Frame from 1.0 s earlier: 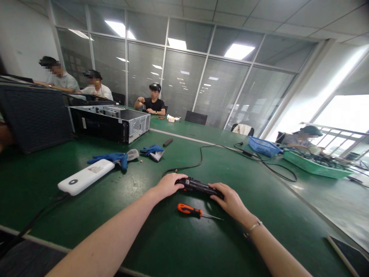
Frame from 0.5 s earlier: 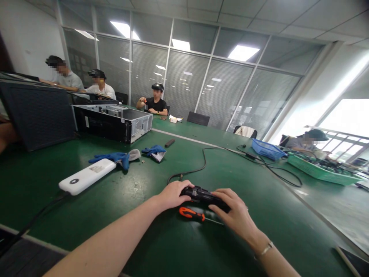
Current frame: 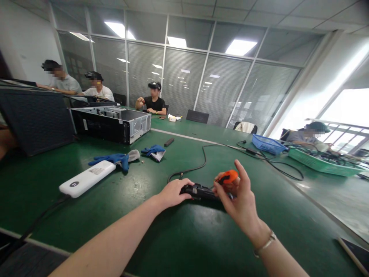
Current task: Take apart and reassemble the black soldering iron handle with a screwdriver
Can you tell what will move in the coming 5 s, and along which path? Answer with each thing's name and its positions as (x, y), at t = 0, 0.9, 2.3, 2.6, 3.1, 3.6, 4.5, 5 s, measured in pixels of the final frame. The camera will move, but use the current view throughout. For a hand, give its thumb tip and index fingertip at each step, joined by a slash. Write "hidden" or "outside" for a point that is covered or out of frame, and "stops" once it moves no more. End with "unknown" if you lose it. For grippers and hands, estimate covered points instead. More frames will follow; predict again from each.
orange and black screwdriver: (223, 180) (206, 192) (216, 194) (217, 193) (217, 192) (213, 194) (222, 184) (217, 182)
black corded soldering iron body: (209, 195) (212, 198) (215, 205) stops
black plastic handle cover: (205, 191) (199, 190) (205, 197) (205, 197) (206, 197) (204, 197) (209, 199) (209, 199)
left hand: (191, 199)/(194, 186) (191, 198)/(194, 186) (195, 206)/(199, 193) stops
right hand: (218, 187)/(234, 164) (205, 196)/(205, 182) (213, 201)/(220, 184) (216, 200)/(223, 182) (217, 200)/(225, 183) (212, 201)/(219, 185) (220, 190)/(236, 174) (217, 189)/(227, 171)

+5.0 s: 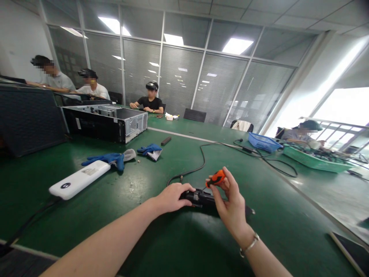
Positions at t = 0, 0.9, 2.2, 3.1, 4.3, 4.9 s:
orange and black screwdriver: (213, 181) (212, 183) (213, 183) (216, 187) (188, 188) (187, 190)
black corded soldering iron body: (212, 203) (210, 203) (210, 202) (210, 203) (222, 205) (219, 204)
left hand: (192, 206)/(196, 193) (192, 206)/(195, 192) (191, 206)/(196, 191) (190, 208)/(192, 191) (191, 205)/(189, 197) (190, 202)/(189, 197)
right hand: (214, 188)/(223, 169) (212, 189)/(218, 174) (213, 190)/(221, 171) (215, 193)/(229, 179) (190, 193)/(184, 181) (189, 194)/(185, 181)

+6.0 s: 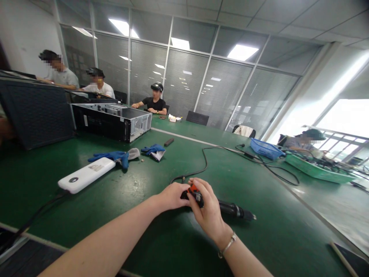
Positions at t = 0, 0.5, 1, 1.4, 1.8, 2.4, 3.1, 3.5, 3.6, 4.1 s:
orange and black screwdriver: (193, 189) (195, 191) (194, 189) (192, 189) (193, 190) (195, 237) (202, 230) stops
black corded soldering iron body: (222, 208) (224, 210) (224, 209) (224, 209) (224, 209) (215, 207) (216, 201) (284, 202) (286, 202) (299, 207)
black plastic handle cover: hidden hidden hidden hidden hidden (207, 200) (207, 196) (279, 196) (281, 197) (292, 201)
left hand: (193, 205)/(192, 198) (194, 206)/(193, 198) (193, 206)/(190, 199) (193, 207)/(191, 199) (194, 207)/(191, 199) (192, 210)/(195, 194) (193, 206)/(197, 186) (190, 201)/(193, 190) (190, 202)/(193, 191) (189, 202)/(191, 195)
right hand: (194, 195)/(192, 182) (195, 194)/(194, 184) (195, 195)/(192, 184) (196, 196)/(191, 184) (196, 196)/(193, 184) (201, 242)/(187, 229) (229, 213)/(221, 198) (284, 204)/(286, 204) unknown

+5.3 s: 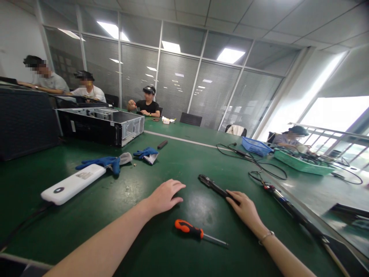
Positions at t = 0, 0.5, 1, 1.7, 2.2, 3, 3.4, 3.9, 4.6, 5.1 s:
black corded soldering iron body: (293, 210) (293, 210) (287, 204) (214, 189) (206, 195) (201, 195) (199, 194) (199, 196) stops
black plastic handle cover: (216, 188) (196, 207) (198, 207) (198, 209) (197, 207) (197, 191) stops
left hand: (182, 201)/(187, 187) (185, 216)/(188, 201) (184, 215)/(187, 200) (185, 216)/(188, 202) (185, 214)/(190, 197) (181, 192)/(188, 182) (180, 187)/(186, 181) (181, 190)/(186, 183) stops
right hand: (228, 198)/(226, 191) (211, 214)/(206, 204) (285, 206)/(293, 210) (224, 197)/(222, 180) (213, 207)/(210, 192) (212, 200)/(208, 188) stops

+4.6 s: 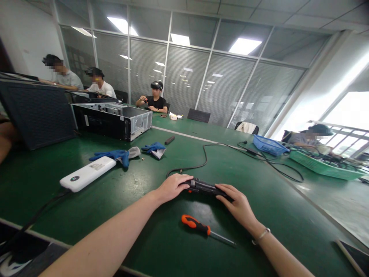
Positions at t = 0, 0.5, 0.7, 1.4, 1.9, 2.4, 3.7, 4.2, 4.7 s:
orange and black screwdriver: (203, 228) (203, 228) (203, 228) (203, 228) (203, 206) (216, 185) (213, 190) (215, 192) (216, 195)
black corded soldering iron body: (209, 192) (209, 191) (209, 191) (209, 193) (213, 192) (205, 191) (213, 201) (217, 201) (215, 207)
black plastic handle cover: (205, 186) (205, 186) (205, 186) (204, 188) (205, 187) (199, 185) (200, 194) (200, 193) (202, 199)
left hand: (188, 187)/(194, 178) (189, 185)/(195, 178) (188, 188)/(194, 180) (189, 192)/(192, 183) (189, 193)/(192, 183) (190, 190)/(192, 181) (194, 199)/(196, 189) (194, 201)/(196, 191) (193, 208)/(197, 196)
right hand: (218, 195)/(215, 185) (218, 195)/(214, 185) (218, 196)/(214, 186) (215, 199)/(214, 187) (198, 209)/(193, 199) (212, 189)/(223, 176) (212, 199)/(217, 184) (212, 199)/(218, 184) (214, 202)/(221, 184)

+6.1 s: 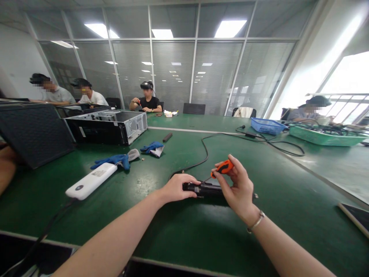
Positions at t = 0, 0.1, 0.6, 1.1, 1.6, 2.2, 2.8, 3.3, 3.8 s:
orange and black screwdriver: (220, 170) (219, 170) (209, 173) (208, 172) (209, 173) (210, 173) (210, 172) (191, 175) (186, 179)
black corded soldering iron body: (214, 192) (214, 192) (212, 191) (211, 191) (211, 192) (210, 191) (210, 191) (228, 194) (222, 192)
right hand: (217, 175)/(228, 156) (216, 176)/(225, 158) (208, 178)/(209, 163) (208, 180)/(211, 161) (207, 180)/(211, 162) (209, 180)/(213, 161) (209, 178)/(213, 160) (191, 182)/(190, 166) (189, 184)/(182, 170)

